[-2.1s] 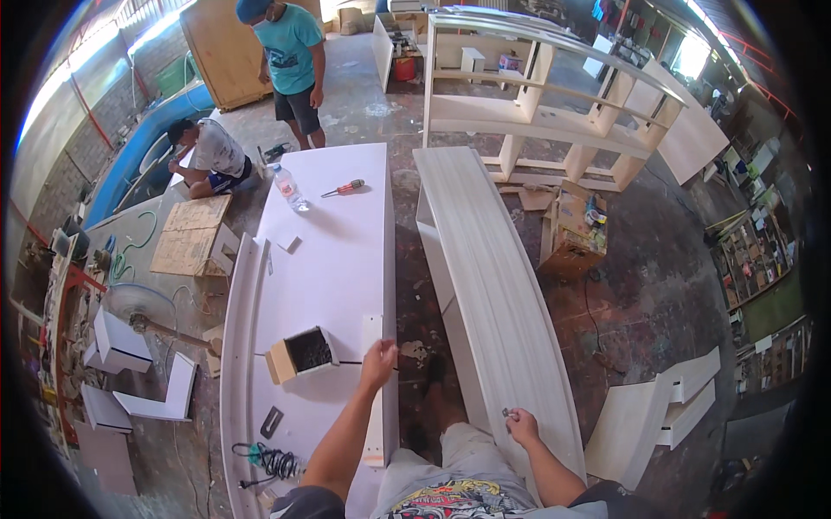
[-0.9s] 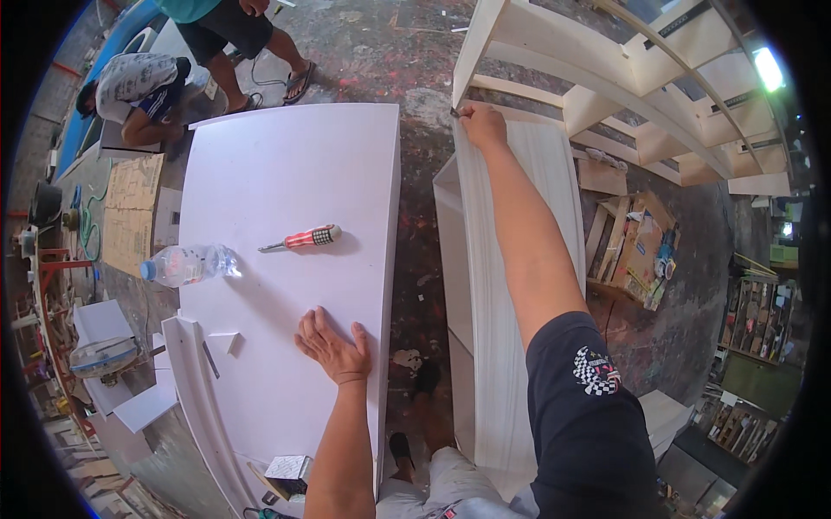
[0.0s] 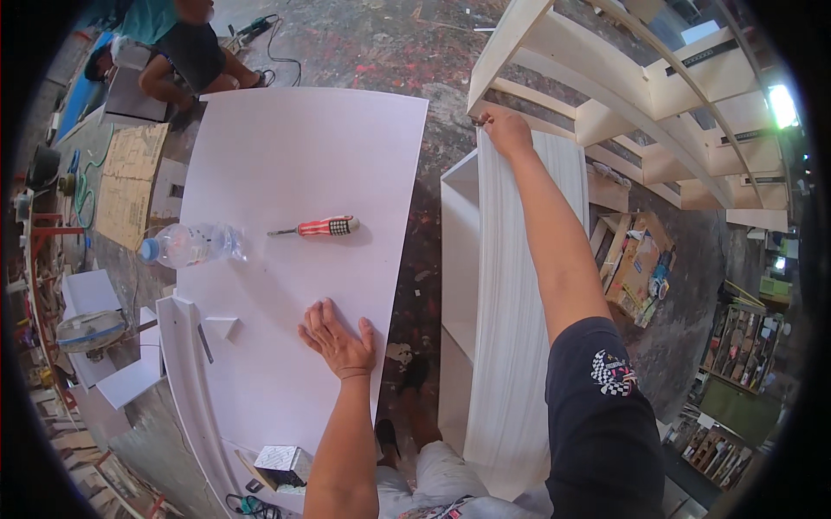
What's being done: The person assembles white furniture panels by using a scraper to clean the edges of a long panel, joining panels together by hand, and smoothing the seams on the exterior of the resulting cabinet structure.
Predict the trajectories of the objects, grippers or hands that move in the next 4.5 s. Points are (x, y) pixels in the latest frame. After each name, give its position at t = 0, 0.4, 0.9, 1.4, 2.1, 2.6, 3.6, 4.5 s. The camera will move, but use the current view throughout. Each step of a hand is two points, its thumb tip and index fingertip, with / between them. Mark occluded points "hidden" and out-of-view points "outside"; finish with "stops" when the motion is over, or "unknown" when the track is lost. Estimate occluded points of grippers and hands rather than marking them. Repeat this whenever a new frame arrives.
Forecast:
small metal scraper blade: (479, 121) (480, 164) (477, 249) (469, 331) (469, 409) (462, 443) (462, 484) (476, 470)
left hand: (362, 319)/(325, 301) (363, 316)/(325, 298) (361, 308)/(323, 292) (341, 304)/(309, 288) (376, 505)/(363, 497) outside/(353, 513) outside outside
right hand: (488, 126)/(486, 120) (490, 162)/(486, 158) (488, 246)/(486, 244) (479, 329)/(479, 327) (476, 410)/(475, 408) (470, 444)/(469, 442) (468, 485)/(467, 484) (479, 471)/(479, 468)

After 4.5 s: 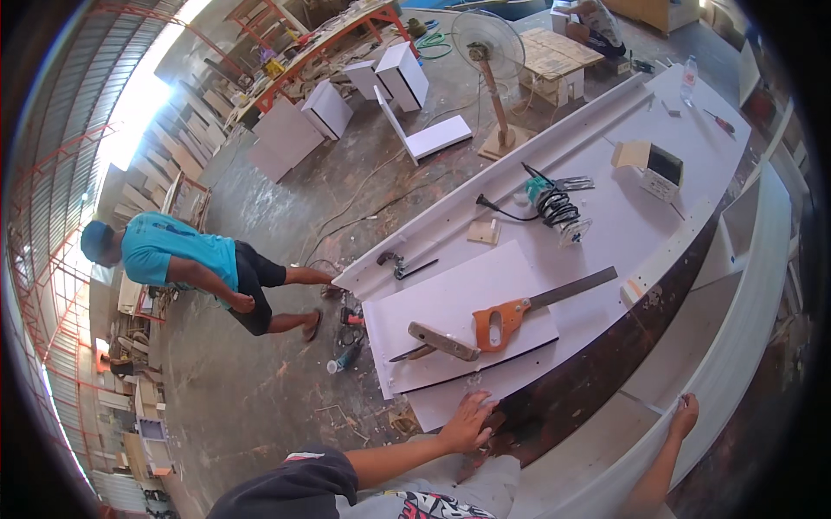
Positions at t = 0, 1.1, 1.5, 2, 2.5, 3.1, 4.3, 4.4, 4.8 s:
small metal scraper blade: (680, 398) (634, 448) (599, 469) (563, 492) (531, 511) hidden (620, 452) (624, 454) (617, 466)
left hand: (488, 430)/(495, 402) (476, 434)/(486, 406) (471, 431)/(482, 401) (468, 432)/(480, 401) (461, 426)/(471, 398) (415, 464)/(427, 450) (474, 406)/(478, 387) stops
right hand: (682, 401)/(685, 396) (638, 453)/(641, 451) (602, 475)/(605, 473) (566, 498)/(569, 495) (533, 516)/(534, 513) outside (622, 456)/(624, 454) (628, 454)/(630, 453) (621, 467)/(621, 468)

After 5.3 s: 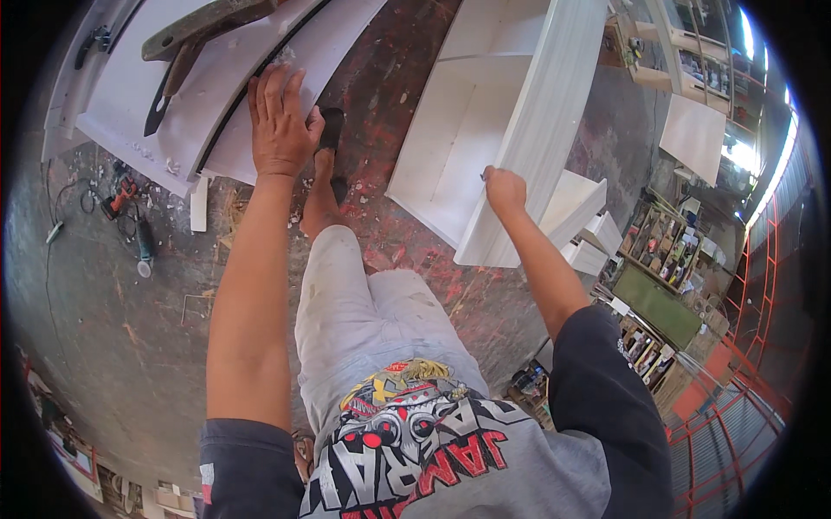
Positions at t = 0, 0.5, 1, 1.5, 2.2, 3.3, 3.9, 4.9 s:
long white wood-grain cabinet: (535, 62) (535, 62) (535, 62) (535, 62) (535, 62) (529, 3) (516, 1) (539, 9)
small metal scraper blade: (484, 176) (466, 218) (448, 258) (466, 198) hidden (557, 73) (553, 66) (566, 78)
right hand: (490, 176)/(490, 178) (457, 257)/(457, 256) (449, 270)/(454, 258) (466, 200)/(476, 201) (497, 206)/(503, 218) (563, 69)/(556, 91) (552, 49)/(552, 76) (571, 70)/(562, 91)

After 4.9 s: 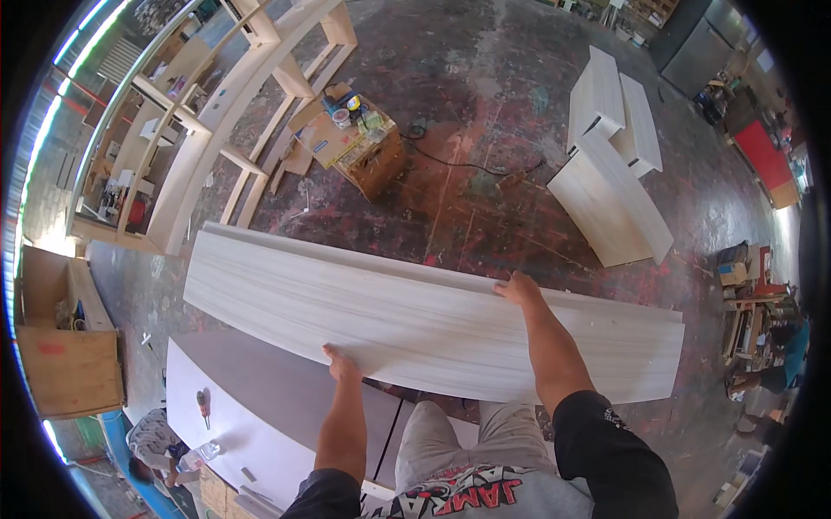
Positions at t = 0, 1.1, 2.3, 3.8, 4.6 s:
long white wood-grain cabinet: (422, 324) (457, 347) (472, 306) (498, 354) (515, 370)
small metal scraper blade: (501, 282) (505, 280) (605, 438) (649, 308) (661, 335)
left hand: (321, 342)/(341, 351) (317, 342)/(335, 362) (403, 343)/(406, 349) (626, 396)/(621, 400) (632, 437)/(623, 432)
right hand: (493, 285)/(516, 278) (500, 285)/(511, 283) (602, 436)/(607, 435) (647, 314)/(651, 308) (663, 349)/(658, 334)

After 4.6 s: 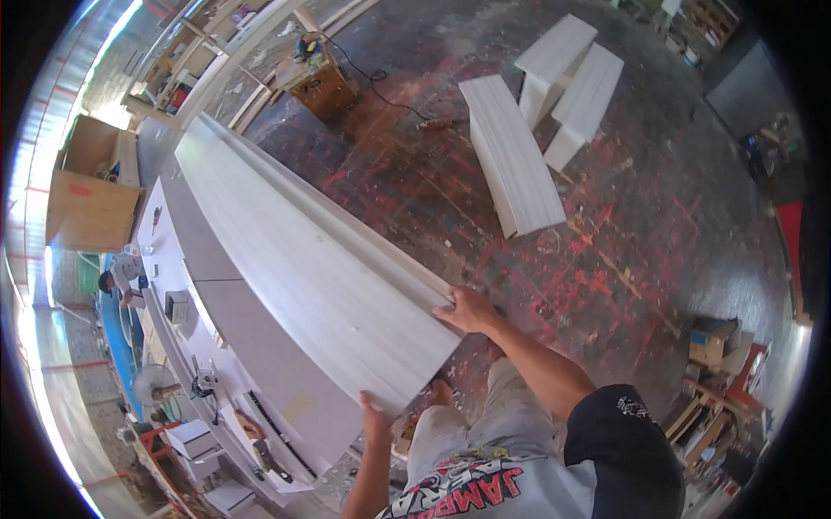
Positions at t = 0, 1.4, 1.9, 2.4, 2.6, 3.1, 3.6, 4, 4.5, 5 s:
long white wood-grain cabinet: (299, 247) (278, 278) (297, 241) (314, 243) (324, 238) (336, 216) (336, 214) (344, 214) (348, 221) (374, 236)
small metal scraper blade: (451, 298) (428, 338) (471, 300) (510, 262) hidden hidden hidden hidden hidden hidden
left hand: (360, 390)/(380, 392) (344, 410)/(364, 415) (407, 380)/(420, 387) (432, 364)/(446, 375) (441, 357)/(454, 369) (469, 330)/(479, 345) (463, 341)/(471, 353) (471, 337)/(476, 349) (467, 340)/(472, 354) (461, 350)/(465, 359)
right hand: (435, 312)/(454, 299) (407, 348)/(429, 336) (472, 289)/(493, 280) (489, 264)/(512, 258) (497, 248)/(519, 241) (511, 221)/(528, 220) (516, 229)/(527, 223) (516, 225)/(527, 221) (513, 229)/(526, 225) (515, 237)/(530, 231)

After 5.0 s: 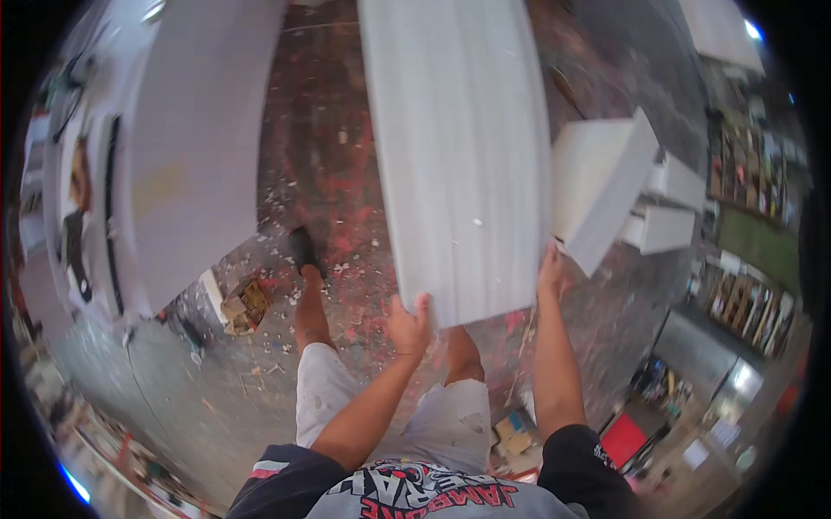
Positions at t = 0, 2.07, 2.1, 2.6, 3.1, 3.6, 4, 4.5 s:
long white wood-grain cabinet: (452, 84) (471, 252) (472, 250) (475, 252) (474, 248) (474, 250) (465, 236) (426, 194)
small metal scraper blade: hidden (528, 236) (529, 233) (515, 239) (508, 235) (507, 236) (485, 243) (423, 250)
left hand: (425, 293)/(407, 298) (424, 290)/(398, 246) (425, 292)/(400, 246) (431, 297)/(402, 251) (430, 301)/(396, 255) (434, 307)/(396, 262) (398, 312)/(365, 268) (308, 320)/(271, 275)
right hand: (547, 241)/(551, 247) (524, 239)/(521, 230) (524, 237)/(523, 225) (512, 247)/(510, 231) (509, 242)/(502, 226) (501, 241)/(501, 233) (475, 252)/(481, 239) (407, 272)/(421, 248)

